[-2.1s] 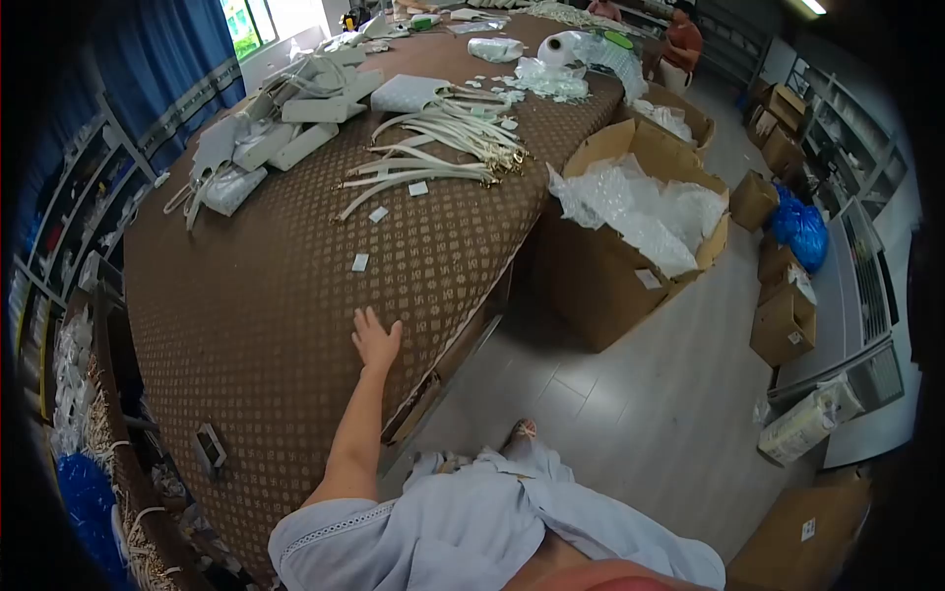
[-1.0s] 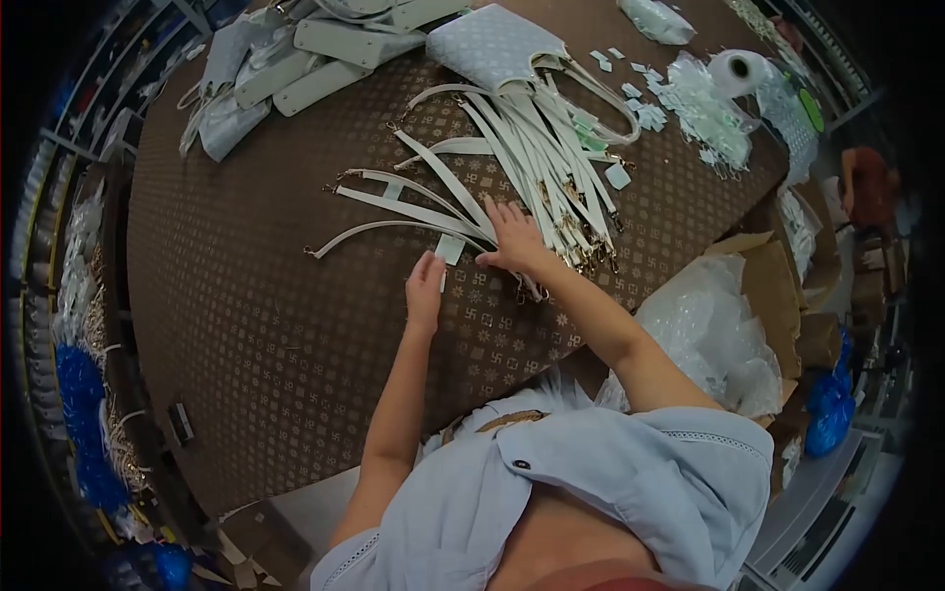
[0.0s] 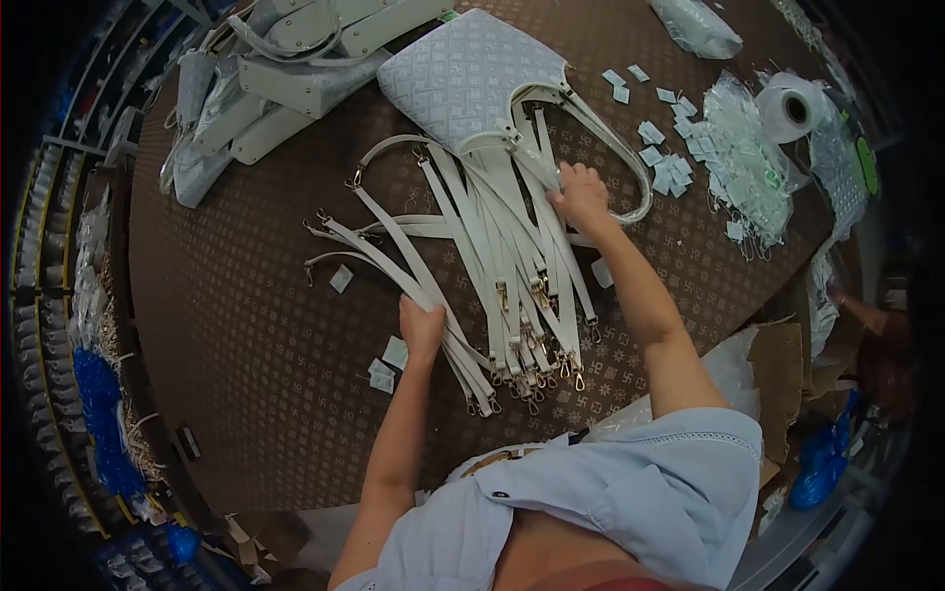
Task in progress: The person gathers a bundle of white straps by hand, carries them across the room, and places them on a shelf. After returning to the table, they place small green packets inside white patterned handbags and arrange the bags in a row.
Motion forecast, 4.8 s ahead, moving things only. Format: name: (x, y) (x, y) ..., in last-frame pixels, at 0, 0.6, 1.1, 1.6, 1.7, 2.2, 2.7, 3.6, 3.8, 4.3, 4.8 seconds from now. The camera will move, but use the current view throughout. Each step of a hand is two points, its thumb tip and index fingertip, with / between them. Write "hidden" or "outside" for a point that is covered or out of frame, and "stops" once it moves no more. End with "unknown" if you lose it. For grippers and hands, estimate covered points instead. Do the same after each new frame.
bundle of white straps with gold clasps: (480, 259) (486, 254) (459, 250) (427, 275) (417, 285) (428, 337) (399, 405) outside outside outside (209, 409)
left hand: (440, 305)/(421, 296) (456, 261)/(453, 259) (441, 227)/(460, 237) (389, 250)/(426, 231) (379, 270)/(413, 240) (392, 357)/(419, 305) (358, 437)/(403, 357) outside outside outside (156, 396)/(171, 375)
right hand: (555, 188)/(563, 156) (530, 164)/(558, 151) (446, 236)/(467, 234) (407, 300)/(445, 246) (392, 308)/(423, 242) (357, 298)/(396, 239) (392, 419)/(377, 372) outside outside outside (187, 466)/(199, 452)

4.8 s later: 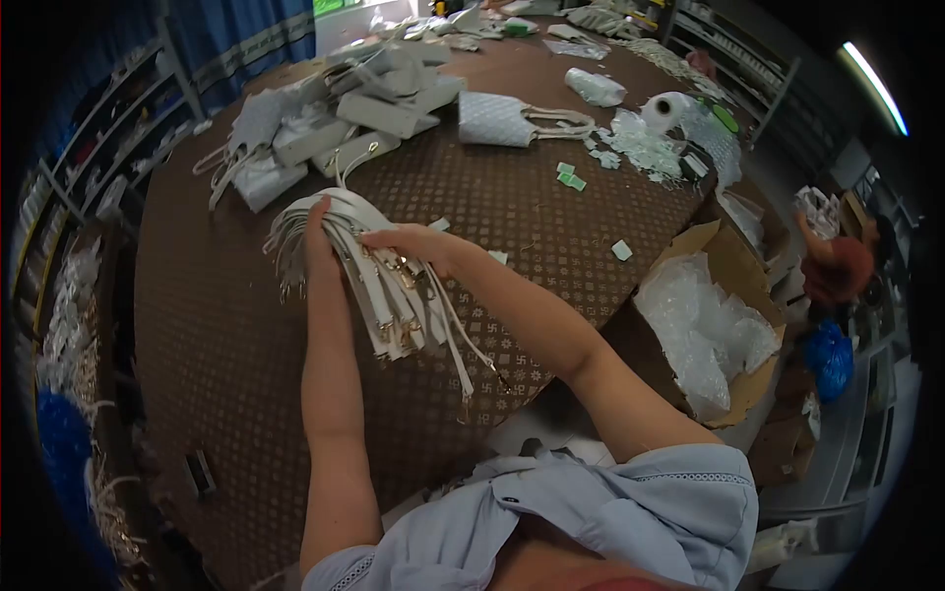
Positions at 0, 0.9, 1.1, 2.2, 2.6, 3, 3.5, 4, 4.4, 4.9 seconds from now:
bundle of white straps with gold clasps: (362, 251) (379, 321) (378, 322) (404, 305) (400, 305) (396, 298) stops
left hand: (328, 198)/(343, 198) (395, 314)/(360, 305) (391, 329)/(358, 318) (384, 321)/(368, 314) (413, 338)/(448, 340) (437, 337)/(460, 347) (398, 334)/(425, 329) (410, 329)/(434, 319) (441, 332)/(451, 324) (417, 332)/(438, 330)
right hand: (367, 240)/(365, 256) (429, 342)/(445, 317) (440, 323)/(445, 318) (436, 263)/(431, 274) (447, 251)/(439, 258) (466, 251)/(462, 263) (435, 283)/(419, 297) (453, 270)/(443, 280) (441, 281)/(436, 285) (443, 280)/(437, 284)

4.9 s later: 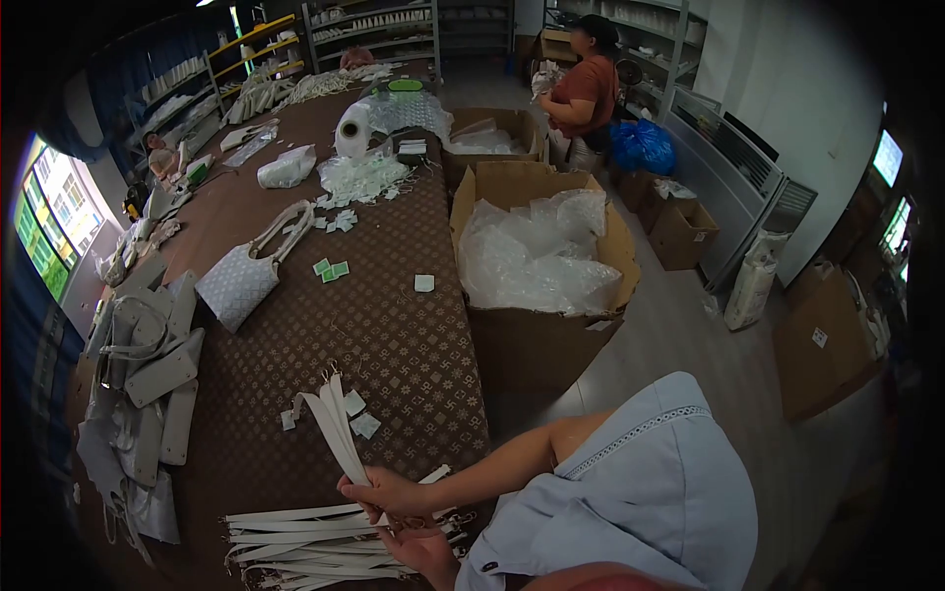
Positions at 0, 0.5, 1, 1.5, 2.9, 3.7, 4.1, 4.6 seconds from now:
bundle of white straps with gold clasps: (334, 535) (331, 534) (329, 536) (332, 538) (348, 535) (361, 523) (344, 538) (327, 554)
left hand: (374, 527)/(383, 509) (377, 518)/(379, 499) (361, 529)/(363, 508) (363, 525)/(361, 508) (383, 537)/(358, 546) (404, 512)/(412, 496) (378, 495)/(394, 479) (392, 516)/(389, 510)
right hand: (342, 491)/(342, 492) (343, 504)/(341, 507) (338, 489)/(338, 486) (345, 509)/(347, 512) (421, 500)/(419, 484) (408, 510)/(416, 503) (400, 489)/(413, 496) (374, 477)/(381, 482)

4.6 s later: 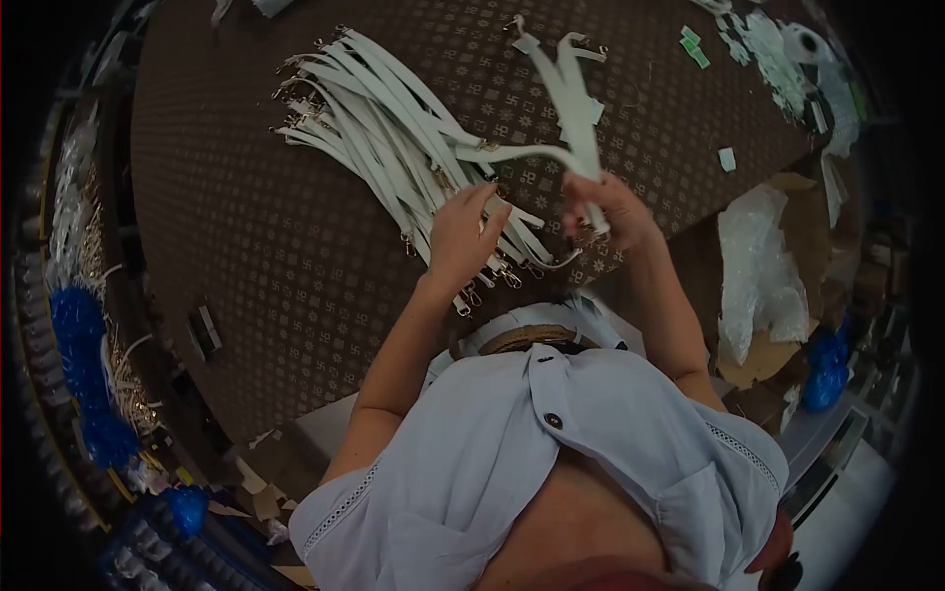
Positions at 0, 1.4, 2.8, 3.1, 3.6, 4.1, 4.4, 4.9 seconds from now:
bundle of white straps with gold clasps: (413, 155) (400, 132) (412, 130) (421, 150) (420, 141) (422, 144) (431, 124) (429, 122)
left hand: (501, 209)/(501, 199) (382, 78)/(388, 92) (363, 119)/(374, 111) (369, 120)/(386, 114) (461, 140)/(468, 140) (439, 97)/(439, 128) (440, 97)/(438, 117) (442, 135)/(426, 146)
right hand: (570, 181)/(560, 188) (478, 139)/(470, 140) (474, 171)/(475, 179) (494, 129)/(483, 138) (486, 184)/(482, 189) (526, 85)/(522, 99) (509, 106)/(509, 112) (510, 83)/(514, 94)

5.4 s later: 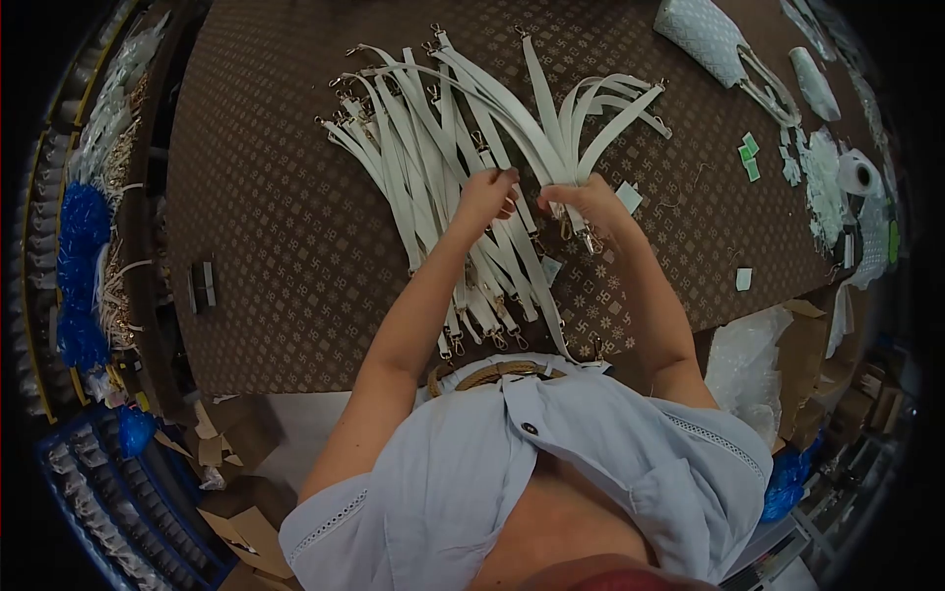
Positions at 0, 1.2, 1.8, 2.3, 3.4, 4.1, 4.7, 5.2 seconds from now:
bundle of white straps with gold clasps: (480, 177) (477, 175) (478, 173) (490, 172) (486, 207) (486, 205) (457, 185) (476, 200)
left hand: (519, 174)/(513, 186) (497, 213)/(511, 207) (448, 180)/(457, 180) (479, 198)/(454, 201) (520, 281)/(507, 261) (488, 257)/(477, 244) (484, 258)/(474, 262) (450, 208)/(446, 217)
right hand: (544, 194)/(543, 195) (551, 201)/(548, 197) (519, 222)/(516, 211) (536, 215)/(527, 214) (550, 316)/(566, 297) (540, 289)/(536, 281) (512, 283)/(513, 269) (548, 271)/(541, 264)

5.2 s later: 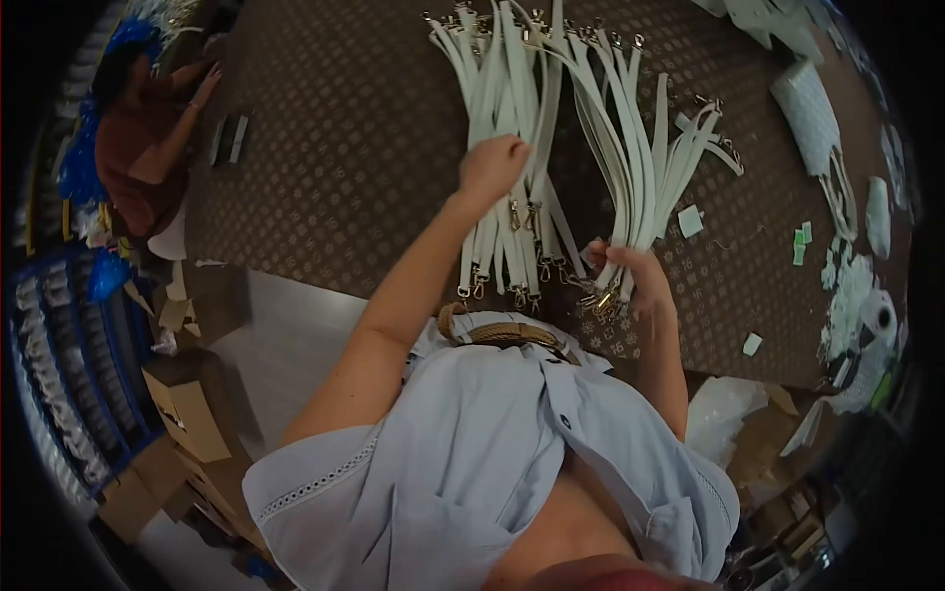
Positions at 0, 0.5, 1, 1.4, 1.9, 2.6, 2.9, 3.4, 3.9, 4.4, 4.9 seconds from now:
bundle of white straps with gold clasps: (569, 155) (580, 147) (576, 141) (570, 137) (574, 142) (536, 124) (562, 153) (579, 163) (575, 172) stops
left hand: (539, 151)/(527, 158) (543, 168)/(525, 169) (575, 192)/(572, 193) (592, 192)/(592, 191) (481, 150)/(463, 148) (500, 185)/(474, 178) (473, 182)/(459, 188) (555, 148)/(547, 159) (537, 243)/(508, 242) (557, 227)/(551, 246) (570, 208)/(560, 212)
right hand: (610, 252)/(603, 243) (614, 235)/(610, 231) (595, 215)/(588, 207) (590, 204)/(576, 204) (597, 218)/(587, 217) (582, 230)/(568, 222) (588, 241)/(576, 240) (587, 257)/(573, 251) (591, 278)/(585, 265) (576, 274)/(564, 253) (561, 263)/(555, 247)

